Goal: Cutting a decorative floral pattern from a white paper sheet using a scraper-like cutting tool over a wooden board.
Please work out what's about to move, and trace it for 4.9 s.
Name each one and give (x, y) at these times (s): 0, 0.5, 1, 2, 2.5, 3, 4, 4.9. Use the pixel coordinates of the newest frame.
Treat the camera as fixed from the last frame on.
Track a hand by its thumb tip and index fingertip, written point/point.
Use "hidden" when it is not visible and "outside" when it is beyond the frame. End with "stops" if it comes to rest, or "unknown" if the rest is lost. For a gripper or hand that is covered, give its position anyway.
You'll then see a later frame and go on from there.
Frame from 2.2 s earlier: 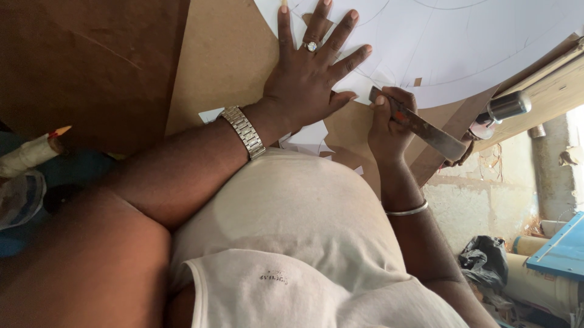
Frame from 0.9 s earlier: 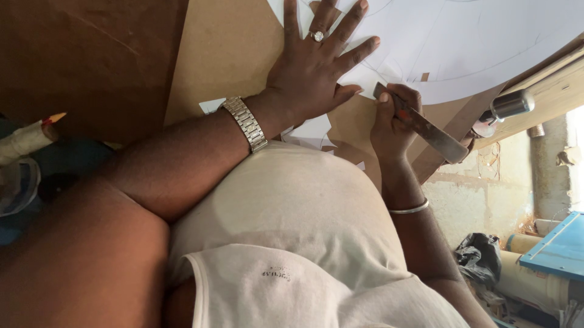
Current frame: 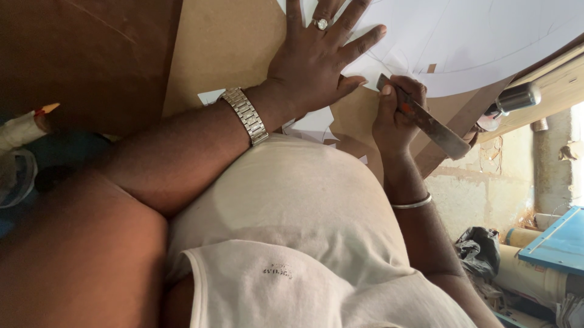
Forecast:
flat metal cutting blade: (424, 118) (422, 120) (421, 120) (420, 120) (417, 121) (411, 124) stops

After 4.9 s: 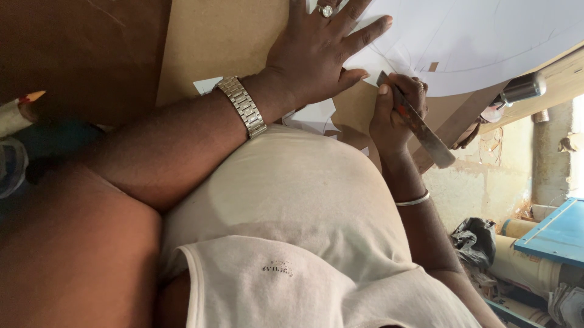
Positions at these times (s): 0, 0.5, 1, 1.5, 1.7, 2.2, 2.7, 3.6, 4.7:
flat metal cutting blade: (416, 120) (415, 121) (416, 121) (414, 120) (414, 120) (412, 122) (408, 124) (408, 124) (402, 125)

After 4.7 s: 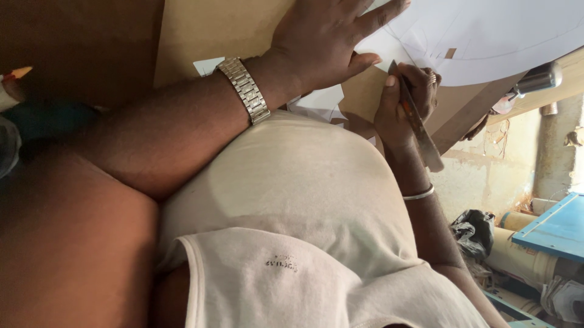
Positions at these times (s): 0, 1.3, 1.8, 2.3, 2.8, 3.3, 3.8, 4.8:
flat metal cutting blade: (415, 118) (414, 118) (413, 117) (421, 116) (434, 111) (485, 78) outside outside
right hand: (391, 75)/(401, 69) (391, 74)/(400, 69) (390, 74)/(400, 68) (396, 75)/(404, 69) (403, 73)/(409, 65) (433, 45)/(446, 41) outside outside

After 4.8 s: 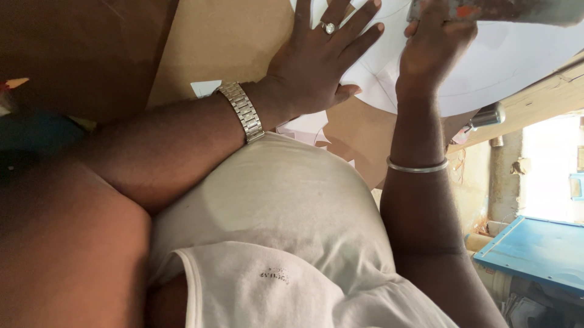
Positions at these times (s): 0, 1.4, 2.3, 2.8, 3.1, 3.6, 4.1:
flat metal cutting blade: (497, 9) (491, 9) (482, 13) (477, 15) (468, 18) (460, 26) (470, 45)
right hand: outside/(421, 23) (425, 7)/(414, 20) (415, 14)/(411, 28) (410, 23)/(406, 30) (404, 31)/(402, 38) (401, 46)/(403, 52) (407, 57)/(408, 55)

